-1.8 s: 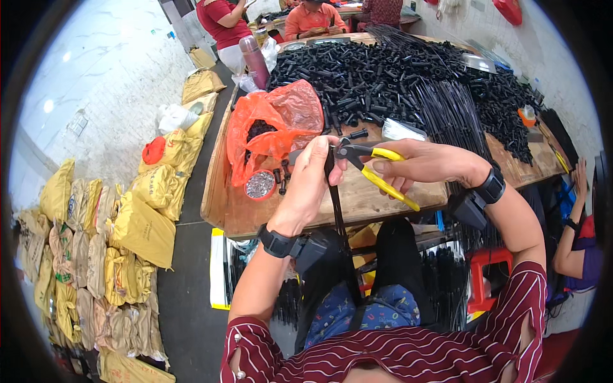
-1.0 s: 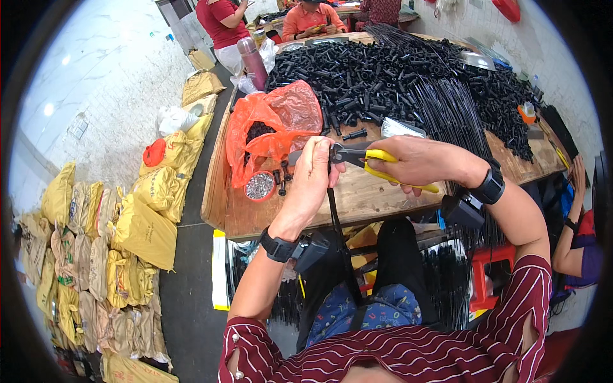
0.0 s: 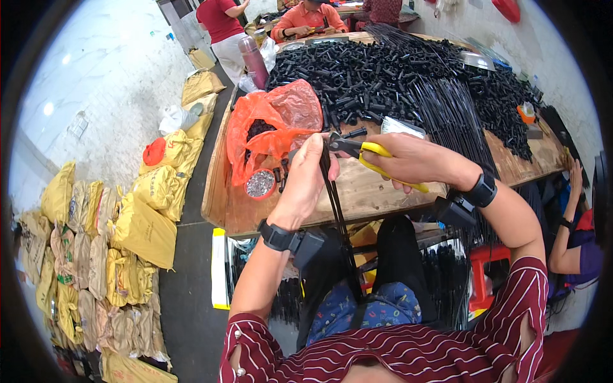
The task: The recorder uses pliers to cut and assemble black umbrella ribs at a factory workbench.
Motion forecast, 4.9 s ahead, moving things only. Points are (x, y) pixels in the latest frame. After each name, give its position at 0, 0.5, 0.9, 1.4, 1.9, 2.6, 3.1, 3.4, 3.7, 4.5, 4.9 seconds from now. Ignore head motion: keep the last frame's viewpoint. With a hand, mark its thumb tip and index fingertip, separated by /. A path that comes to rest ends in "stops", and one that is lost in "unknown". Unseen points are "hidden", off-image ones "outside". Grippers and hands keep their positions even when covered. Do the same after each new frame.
yellow-handled cutting pliers: (369, 154) (382, 176) (382, 174) (385, 181) (383, 175) (395, 179) stops
assembled bundle of black umbrella ribs: (339, 214) (333, 213) (334, 209) (309, 207) (170, 264) (242, 266) hidden hidden hidden hidden hidden
left hand: (316, 134)/(336, 144) (295, 139)/(320, 147) (336, 181)/(344, 186) (334, 228)/(339, 241) (193, 275)/(199, 283) (242, 279)/(235, 283) (203, 251)/(200, 249) (86, 328)/(56, 289) (119, 243)/(89, 186) (132, 257)/(121, 235) (168, 290)/(162, 274)
right hand: (369, 163)/(376, 168) (387, 184)/(395, 174) (385, 183)/(395, 171) (386, 191)/(395, 176) (390, 178)/(396, 161) (399, 186)/(405, 168) (389, 178)/(398, 162) (433, 146)/(437, 136) (416, 163)/(418, 156) (417, 175)/(420, 175) (420, 196)/(422, 195)

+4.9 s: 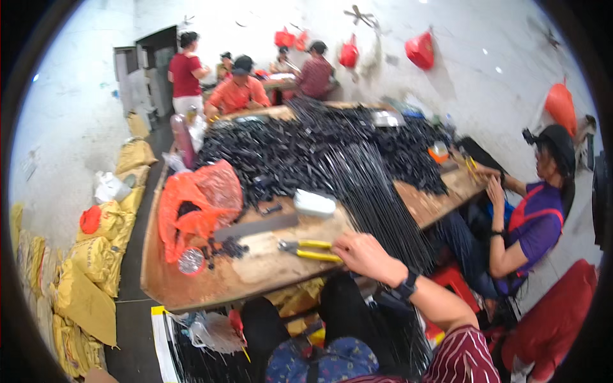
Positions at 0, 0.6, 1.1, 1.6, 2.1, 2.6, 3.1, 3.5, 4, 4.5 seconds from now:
bunch of loose black umbrella ribs: hidden hidden hidden hidden (363, 207) (365, 213) (371, 209) (368, 204) (370, 192) (364, 183)
left hand: (125, 342)/(118, 330) (141, 338)/(142, 336) (136, 346)/(144, 352) (295, 274)/(293, 263) (328, 263)/(318, 244) (334, 262)/(328, 243) (322, 274)/(317, 258) (299, 307)/(322, 310) (205, 174)/(190, 179) (122, 271)/(105, 252)
right hand: (337, 250)/(339, 249) (342, 237)/(343, 235) (349, 215)/(357, 206) (354, 210)/(358, 208) (355, 195)/(355, 206) (353, 207)/(354, 211) (361, 202)/(362, 208) (363, 191)/(357, 197) (369, 186)/(365, 194) (366, 175)/(359, 185)

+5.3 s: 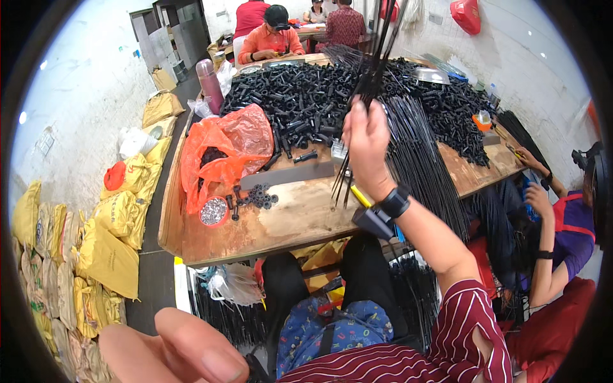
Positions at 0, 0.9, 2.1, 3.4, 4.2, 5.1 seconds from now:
bunch of loose black umbrella ribs: (365, 101) (320, 138) (299, 149) (310, 135) (310, 143) (316, 144)
right hand: (356, 108)/(351, 110) (333, 144)/(326, 161) (380, 96)/(367, 96) (334, 147)/(323, 158) (333, 154)/(323, 166) (337, 156)/(326, 165)

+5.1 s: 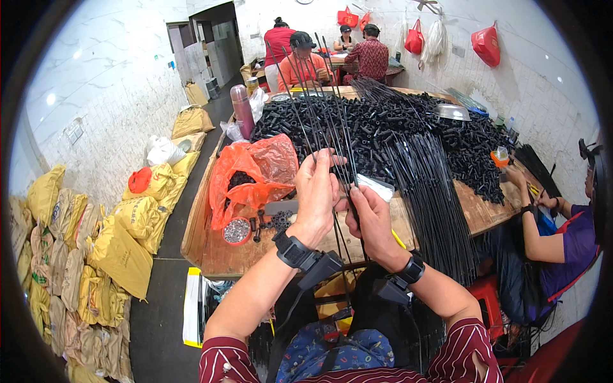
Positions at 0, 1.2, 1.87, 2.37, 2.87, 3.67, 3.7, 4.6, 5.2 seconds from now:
bunch of loose black umbrella ribs: (336, 177) (330, 176) (329, 201) (316, 239) (322, 250) (321, 242) stops
left hand: (325, 151)/(333, 155) (336, 164)/(340, 163) (330, 186)/(346, 192) (324, 270)/(333, 270) (328, 282)/(333, 279) (326, 280)/(331, 242) (327, 281)/(331, 243) (330, 284)/(326, 244) (331, 284)/(327, 244)
right hand: (355, 190)/(344, 197) (348, 182)/(349, 156) (330, 194)/(332, 200) (325, 192)/(323, 190) (377, 183)/(379, 185) (377, 186)/(379, 186) (378, 185)/(379, 185) (342, 193)/(336, 193) (340, 194)/(335, 194)

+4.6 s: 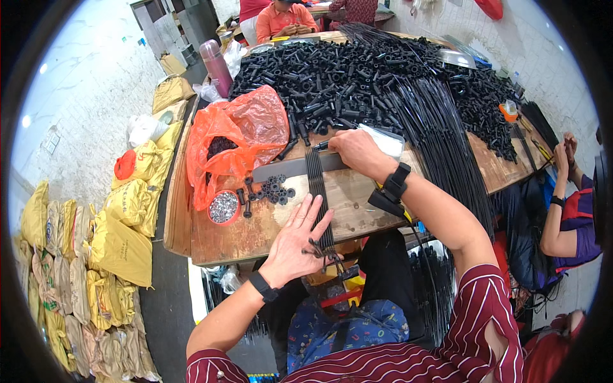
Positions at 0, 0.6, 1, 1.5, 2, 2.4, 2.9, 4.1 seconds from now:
right hand: (342, 147)/(335, 148) (341, 148)/(334, 149) (340, 149)/(335, 149) (338, 150)/(333, 149) (335, 148)/(329, 149) (331, 148)/(323, 146) (331, 148)/(320, 142) (366, 131)/(365, 131)

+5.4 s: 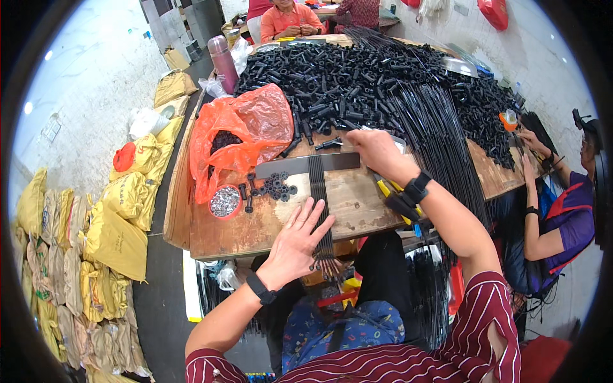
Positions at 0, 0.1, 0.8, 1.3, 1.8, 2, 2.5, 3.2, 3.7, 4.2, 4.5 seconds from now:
thin silver wire: (343, 136) (331, 150) (326, 153) (325, 153) (324, 154) (323, 153) (320, 154) (317, 152) (317, 152) (314, 151) (320, 151)
thin silver wire: hidden hidden hidden hidden hidden hidden hidden hidden (376, 130) (379, 175) (358, 196)
right hand: (358, 145)/(353, 140) (350, 148)/(344, 146) (346, 148)/(340, 148) (345, 148)/(339, 148) (342, 150)/(335, 149) (341, 150)/(333, 148) (336, 150)/(328, 149) (358, 137)/(353, 135) (382, 133)/(382, 132) (399, 176)/(393, 168) (380, 201)/(373, 193)

